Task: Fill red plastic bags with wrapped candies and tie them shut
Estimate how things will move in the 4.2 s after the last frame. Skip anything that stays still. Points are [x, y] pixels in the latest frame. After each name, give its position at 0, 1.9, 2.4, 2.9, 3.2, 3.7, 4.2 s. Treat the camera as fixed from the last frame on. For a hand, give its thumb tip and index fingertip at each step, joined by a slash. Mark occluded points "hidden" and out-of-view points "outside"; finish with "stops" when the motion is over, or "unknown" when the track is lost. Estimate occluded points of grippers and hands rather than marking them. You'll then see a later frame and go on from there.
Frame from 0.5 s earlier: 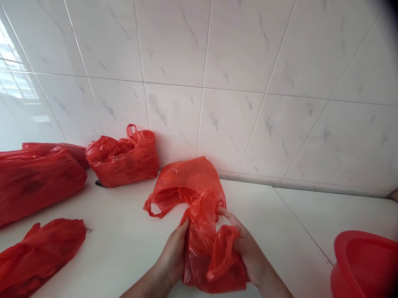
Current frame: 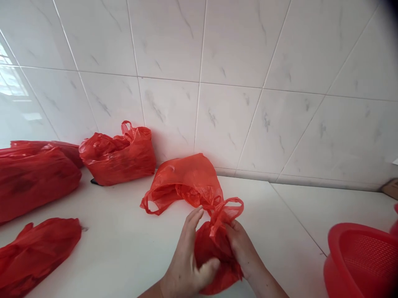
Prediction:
red plastic bag: [218, 255] [222, 266] [223, 265] [78, 243] [72, 248] stops
right hand: [217, 221]/[215, 228] [235, 218]/[231, 216] [237, 211]/[231, 215] [221, 222]/[216, 220] [197, 223]/[189, 210] [208, 237]/[193, 226] unknown

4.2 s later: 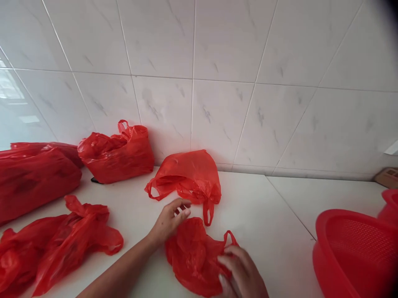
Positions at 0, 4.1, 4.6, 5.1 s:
red plastic bag: hidden [228, 272] [229, 274] [237, 270]

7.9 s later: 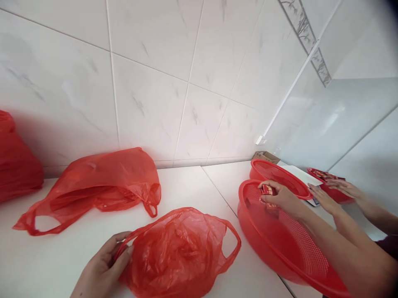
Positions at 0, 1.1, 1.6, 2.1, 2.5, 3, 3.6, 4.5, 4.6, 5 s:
red plastic bag: [178, 253] [176, 257] [174, 258] [180, 258] [172, 262] [179, 262] [160, 293] [117, 246] [107, 262] [141, 249]
handful of wrapped candies: [270, 199] [181, 249] [181, 249] [181, 249] [181, 249] [181, 249] hidden hidden hidden hidden
red and white wrapped candies: hidden hidden hidden [252, 201] [193, 238] [207, 262] hidden hidden hidden hidden
left hand: [135, 245]/[134, 233] [137, 244]/[133, 234] [139, 245]/[135, 234] [137, 246]/[138, 232] [134, 247]/[139, 235] [130, 249]/[136, 234] [35, 186]/[35, 159] outside/[5, 220] outside outside

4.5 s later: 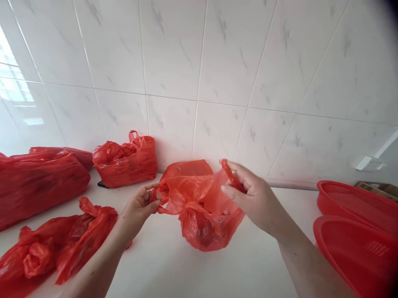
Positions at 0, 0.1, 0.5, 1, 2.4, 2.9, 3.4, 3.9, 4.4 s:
red plastic bag: [204, 214] [199, 220] [216, 223] [215, 224] [212, 252] [214, 256] [218, 263] [220, 260] [223, 255]
left hand: [161, 198]/[161, 185] [160, 196]/[159, 181] [161, 189]/[156, 174] [208, 215]/[209, 203] [203, 214]/[215, 218] [205, 215]/[206, 226] [215, 233]/[215, 234] [210, 235]/[212, 235] [208, 230]/[213, 213]
right hand: [229, 182]/[227, 160] [235, 183]/[233, 166] [272, 208]/[273, 188] [228, 206]/[222, 196] [217, 217]/[211, 235] [212, 227]/[211, 218] [219, 231]/[216, 232] [217, 232]/[210, 224] [231, 213]/[227, 212]

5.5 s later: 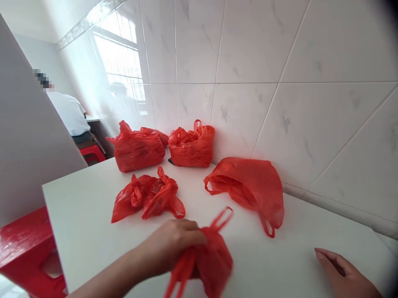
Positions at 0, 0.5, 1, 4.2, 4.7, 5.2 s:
red plastic bag: [206, 258] [152, 227] [149, 231] stops
red plastic bag: hidden hidden [247, 199] [265, 249] [282, 257] [309, 269]
left hand: [207, 269]/[208, 256] [151, 232]/[161, 207] [140, 237]/[153, 209] unknown
right hand: [320, 255]/[318, 255] [269, 253]/[264, 244] [249, 209]/[249, 198] unknown

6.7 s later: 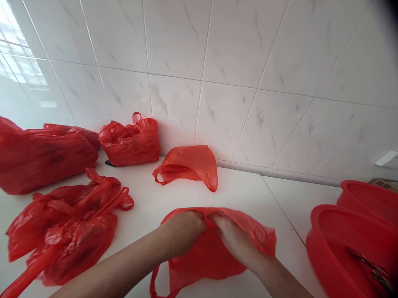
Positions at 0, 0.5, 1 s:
red plastic bag: [210, 248] [209, 249] [213, 240]
left hand: [189, 236]/[196, 243] [189, 256]/[204, 264] [193, 245]/[199, 254]

